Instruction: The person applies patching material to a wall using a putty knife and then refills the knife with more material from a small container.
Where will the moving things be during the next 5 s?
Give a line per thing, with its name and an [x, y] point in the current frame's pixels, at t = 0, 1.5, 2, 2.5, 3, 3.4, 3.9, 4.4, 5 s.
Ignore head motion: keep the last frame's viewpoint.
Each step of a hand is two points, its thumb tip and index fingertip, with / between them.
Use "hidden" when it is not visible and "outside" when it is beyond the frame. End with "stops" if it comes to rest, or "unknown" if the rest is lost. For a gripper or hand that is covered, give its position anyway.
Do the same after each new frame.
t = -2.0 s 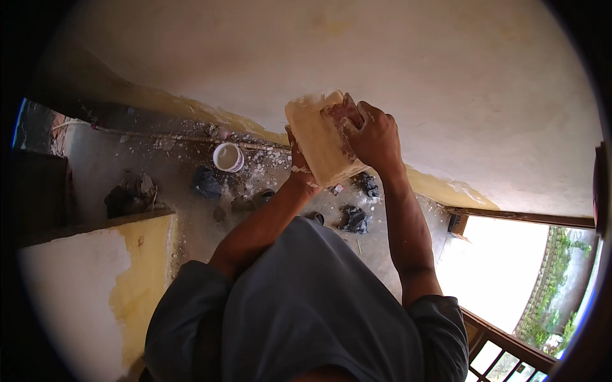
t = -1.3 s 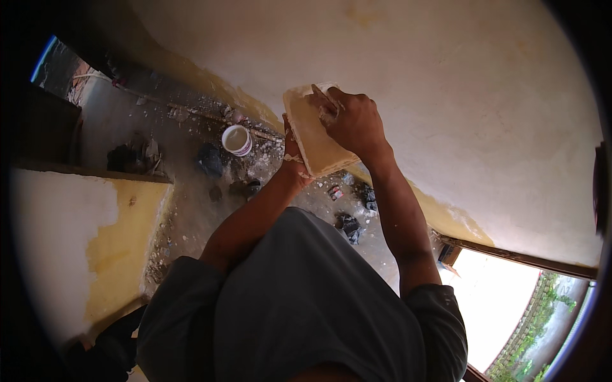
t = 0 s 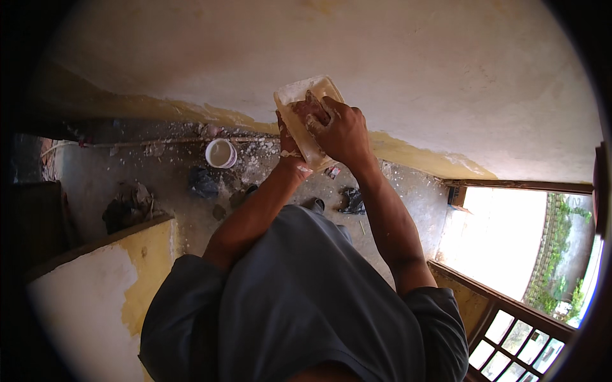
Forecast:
rectangular plastic container of putty: [310, 123] [323, 126] [319, 124] [316, 122] [318, 120] [318, 114] [313, 118] [315, 121] [320, 125]
reddish putty knife: [314, 109] [349, 93] [326, 95] [317, 107] [322, 106] [324, 101] [320, 104] [337, 100] [341, 97]
left hand: [288, 105]/[316, 96] [292, 105]/[329, 99] [290, 102]/[324, 92] [297, 102]/[323, 96] [297, 102]/[324, 94] [299, 99]/[325, 92] [293, 104]/[322, 97] [283, 106]/[327, 97] [286, 108]/[330, 100]
right hand: [314, 118]/[323, 102] [344, 98]/[352, 92] [327, 106]/[332, 91] [319, 119]/[326, 100] [326, 114]/[333, 98] [323, 113]/[334, 97] [322, 116]/[329, 98] [338, 108]/[345, 103] [342, 103]/[350, 100]

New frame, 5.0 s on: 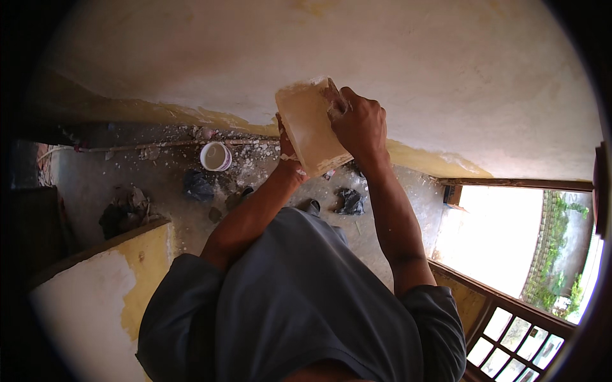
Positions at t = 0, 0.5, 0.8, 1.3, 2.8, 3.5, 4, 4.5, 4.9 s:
reddish putty knife: [335, 100] [323, 109] [315, 118] [316, 117] [333, 97] [314, 108] [318, 103] [335, 99] [321, 104]
left hand: [280, 112]/[324, 103] [284, 110]/[318, 101] [291, 113]/[318, 106] [292, 112]/[321, 104] [274, 105]/[317, 97] [283, 107]/[315, 97] unknown
right hand: [336, 106]/[344, 103] [321, 120]/[328, 107] [312, 129]/[324, 112] [317, 128]/[327, 111] [332, 105]/[338, 95] [315, 118]/[324, 104] [318, 113]/[328, 100] [328, 107]/[338, 98] [321, 111]/[327, 101]

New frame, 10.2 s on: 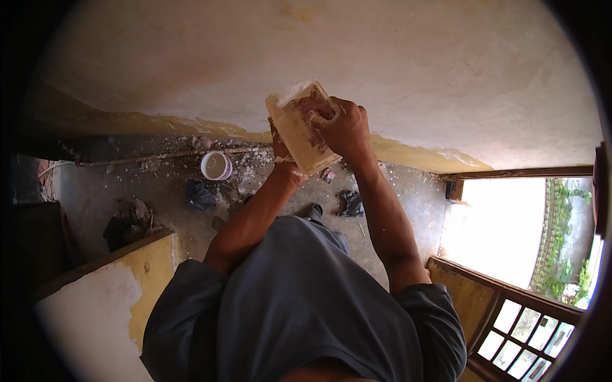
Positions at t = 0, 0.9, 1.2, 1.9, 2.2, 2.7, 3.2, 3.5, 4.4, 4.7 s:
reddish putty knife: [317, 107] [319, 103] [318, 105] [309, 105] [304, 106] [327, 98] [321, 95] [332, 98] [305, 110] [320, 99]
right hand: [318, 114]/[322, 105] [314, 115]/[317, 105] [321, 115]/[323, 105] [310, 114]/[315, 105] [307, 115]/[316, 105] [332, 105]/[339, 102] [327, 104]/[332, 100] [331, 104]/[338, 97] [303, 122]/[316, 106] [318, 109]/[329, 95]

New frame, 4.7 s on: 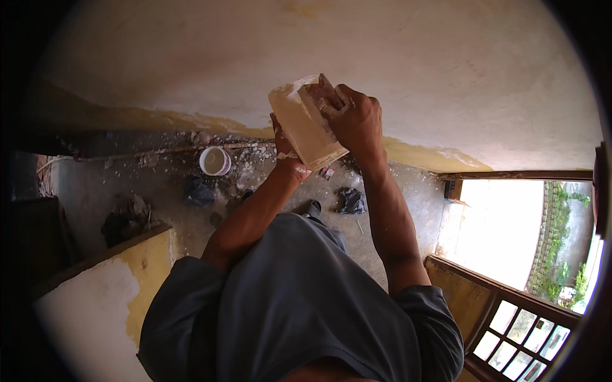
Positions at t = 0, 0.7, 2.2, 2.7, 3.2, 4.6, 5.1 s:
reddish putty knife: [323, 95] [312, 103] [327, 104] [328, 107] [305, 115] [333, 96] [307, 108]
right hand: [321, 106]/[331, 92] [310, 119]/[322, 102] [329, 113]/[336, 109] [328, 117]/[336, 112] [305, 127]/[315, 121] [331, 103]/[340, 95] [313, 121]/[313, 104]

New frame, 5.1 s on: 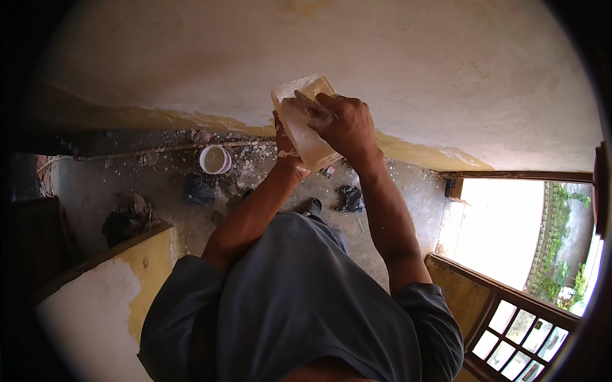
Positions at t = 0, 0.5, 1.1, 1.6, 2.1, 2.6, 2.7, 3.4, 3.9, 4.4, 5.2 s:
reddish putty knife: [308, 106] [330, 100] [314, 100] [317, 102] [314, 105] [303, 108] [302, 107] [331, 93] [309, 110] [308, 111] [324, 105]
left hand: [281, 110]/[316, 98] [275, 108]/[308, 95] [281, 107]/[305, 96] [278, 110]/[310, 99] [278, 112]/[309, 101] [276, 110]/[304, 98] [278, 110]/[305, 98] [278, 110]/[309, 98] [279, 110]/[311, 98] [285, 109]/[307, 101] [287, 115]/[320, 108]
right hand: [314, 119]/[314, 102] [331, 105]/[337, 97] [314, 109]/[322, 99] [318, 110]/[326, 98] [314, 116]/[322, 103] [303, 120]/[315, 101] [305, 120]/[316, 101] [330, 98]/[338, 93] [310, 120]/[319, 101] [307, 126]/[319, 108] [325, 115]/[331, 107]

